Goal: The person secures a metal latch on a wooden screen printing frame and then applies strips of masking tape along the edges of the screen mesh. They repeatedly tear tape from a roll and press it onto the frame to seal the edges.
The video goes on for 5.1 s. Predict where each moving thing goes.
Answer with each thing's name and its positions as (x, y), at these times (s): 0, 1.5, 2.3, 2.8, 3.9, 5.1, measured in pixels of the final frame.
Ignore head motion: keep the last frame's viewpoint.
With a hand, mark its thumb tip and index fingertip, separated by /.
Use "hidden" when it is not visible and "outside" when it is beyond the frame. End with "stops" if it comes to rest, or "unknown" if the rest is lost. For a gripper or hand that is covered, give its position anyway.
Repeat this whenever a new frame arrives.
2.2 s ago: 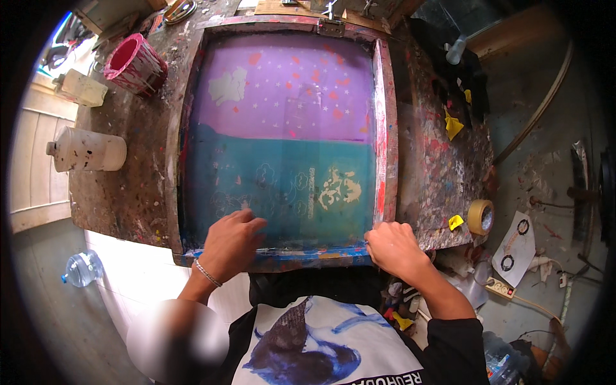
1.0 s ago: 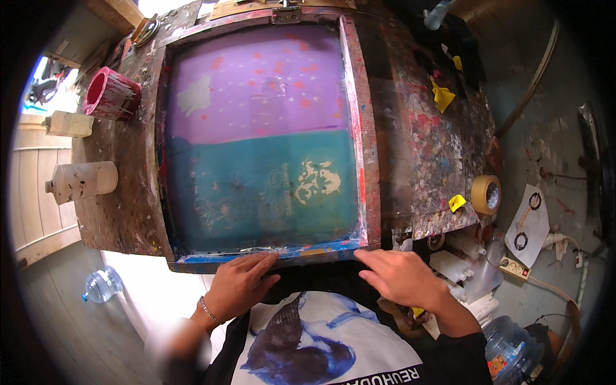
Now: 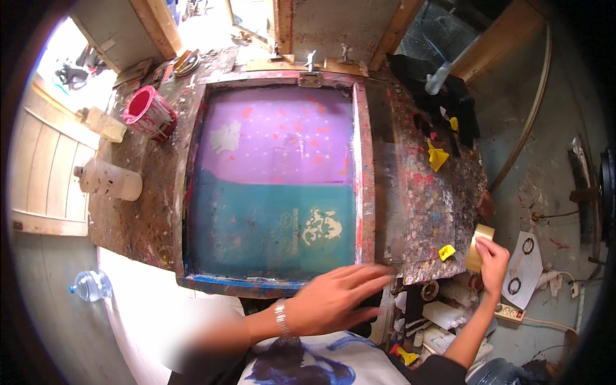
roll of tan packing tape: (479, 248) (416, 336) (481, 234) stops
strip of clear tape: hidden hidden (161, 329) (118, 332) (305, 208) (305, 191)
right hand: (479, 248)/(477, 241) (417, 383)/(410, 373) (473, 227)/(477, 221) (471, 234)/(487, 216) (359, 212)/(368, 202) (361, 195)/(369, 176)

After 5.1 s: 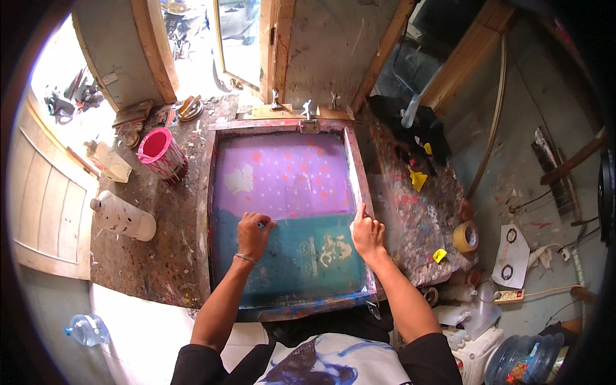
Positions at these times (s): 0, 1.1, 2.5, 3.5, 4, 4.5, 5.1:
roll of tan packing tape: (466, 237) (466, 237) (399, 259) (456, 290) (463, 218) (460, 235) (460, 235)
strip of clear tape: hidden hidden hidden hidden hidden (126, 356) (320, 218)
left hand: (273, 224)/(267, 218) (256, 238)/(248, 213) (350, 237)/(357, 232) outside/(100, 381) (93, 298)/(95, 303) (68, 302)/(69, 290) (242, 230)/(239, 231)
right hand: (360, 221)/(364, 204) (430, 228)/(439, 220) (399, 287)/(403, 225) (483, 318)/(478, 303) (454, 216)/(455, 213) (460, 256)/(467, 229) (382, 219)/(381, 217)

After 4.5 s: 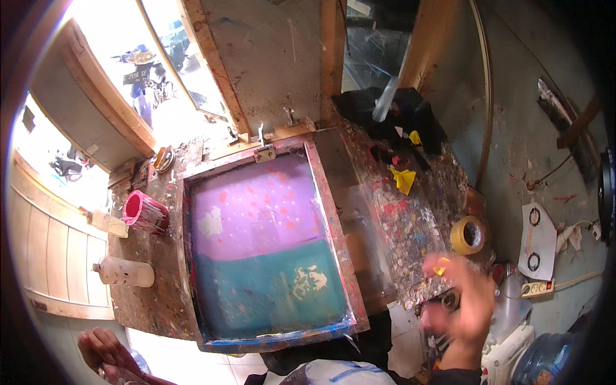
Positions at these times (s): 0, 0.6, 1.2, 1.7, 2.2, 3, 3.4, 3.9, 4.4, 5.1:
roll of tan packing tape: (468, 235) (468, 235) (468, 235) (468, 235) (468, 235) (464, 236) (453, 243) (347, 295) (304, 293) (272, 286)
strip of clear tape: (120, 375) (269, 259) (285, 246) (276, 239) (295, 238) hidden hidden hidden hidden hidden
left hand: (79, 341)/(80, 333) (206, 276)/(204, 277) (251, 251)/(243, 247) (243, 246)/(231, 235) (287, 248)/(282, 231) (245, 293)/(243, 285) (338, 307)/(335, 285) (355, 312)/(361, 293) (282, 262)/(291, 251) (168, 180)/(177, 163)
right hand: (433, 297)/(442, 260) (337, 251)/(336, 249) (328, 231)/(331, 223) (334, 225)/(335, 216) (307, 242)/(315, 230) (457, 222)/(461, 215) (461, 239)/(460, 235) (364, 306)/(363, 294) (295, 316)/(320, 255) (267, 295)/(263, 245)

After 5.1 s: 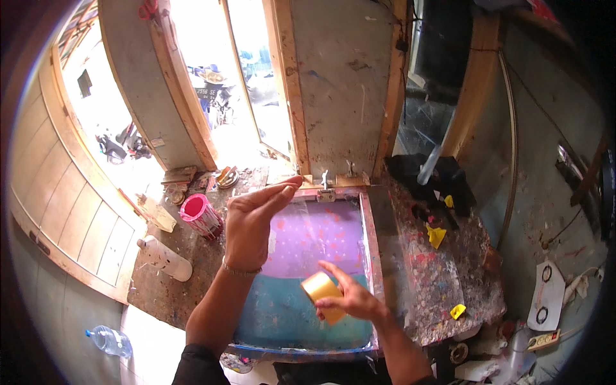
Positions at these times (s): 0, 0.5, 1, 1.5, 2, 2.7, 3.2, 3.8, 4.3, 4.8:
roll of tan packing tape: (322, 296) (324, 288) (391, 360) (415, 341) (492, 289) (487, 292) stops
strip of clear tape: (287, 252) (251, 227) (215, 253) (175, 282) (137, 311) (127, 307) (173, 298) (324, 273) (323, 268) (322, 266)
left hand: (285, 188)/(292, 178) (207, 181)/(219, 160) (74, 309)/(61, 262) (84, 322)/(73, 282) (126, 265)/(131, 242) (138, 293)/(138, 287) (136, 297)/(130, 291) (278, 269)/(276, 264) (285, 262)/(281, 263) (287, 261)/(282, 255)
right hand: (316, 303)/(318, 265) (310, 295)/(308, 258) outside (419, 361)/(407, 354) (475, 288)/(483, 276) (410, 380)/(410, 364) (366, 370)/(362, 359) (371, 267)/(371, 265) (368, 258)/(372, 248) (366, 258)/(370, 251)

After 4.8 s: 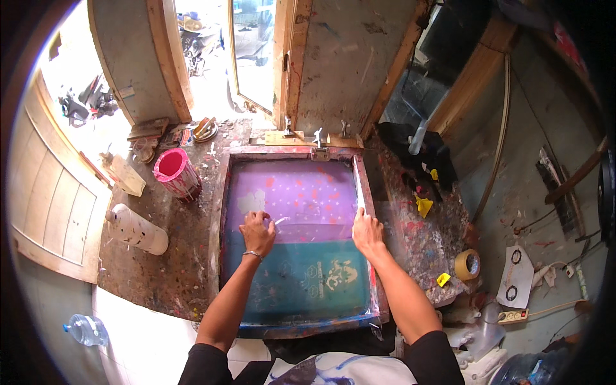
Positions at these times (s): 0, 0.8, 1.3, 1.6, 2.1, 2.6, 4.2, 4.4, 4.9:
strip of clear tape: (313, 230) (320, 230) (324, 231) (329, 231) (327, 231) (328, 232) (320, 231) (315, 235) (313, 233)
left hand: (274, 223)/(268, 218) (297, 226)/(289, 219) (309, 208)/(313, 202) (306, 208)/(306, 206) (302, 224)/(306, 205) (298, 226)/(298, 221) (299, 224)/(300, 222) stops
right hand: (358, 222)/(361, 215) (351, 208)/(352, 196) (354, 211)/(351, 210) (357, 214)/(356, 212) (357, 212)/(356, 212) (356, 216)/(356, 211) (351, 278)/(350, 275) (367, 277)/(372, 271) (366, 259)/(372, 254)

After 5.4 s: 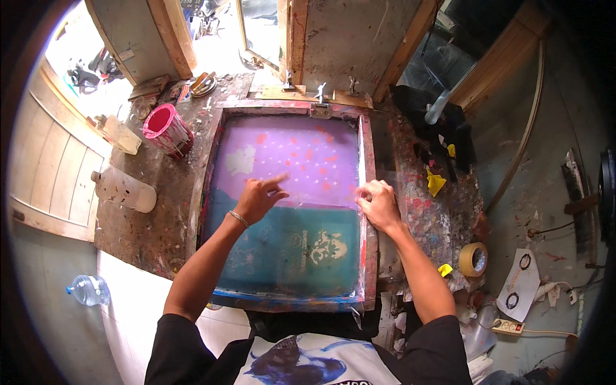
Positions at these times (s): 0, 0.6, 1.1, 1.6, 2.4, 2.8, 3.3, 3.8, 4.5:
strip of clear tape: (320, 200) (324, 210) (315, 200) (314, 202) (317, 205) (323, 206) (304, 202) (302, 210) hidden
left hand: (285, 196)/(288, 189) (280, 211)/(286, 204) (268, 188)/(268, 181) (267, 198)/(277, 195) (297, 216)/(299, 194) (308, 202)/(306, 201) (302, 207)/(300, 202) (261, 268)/(254, 256) (243, 330)/(240, 327)
right hand: (356, 205)/(358, 193) (366, 214)/(363, 211) (365, 191)/(374, 186) (354, 210)/(352, 200) (340, 214)/(342, 199) (341, 203)/(340, 204) (309, 204)/(311, 203) (453, 147)/(458, 143) (432, 122)/(433, 116)

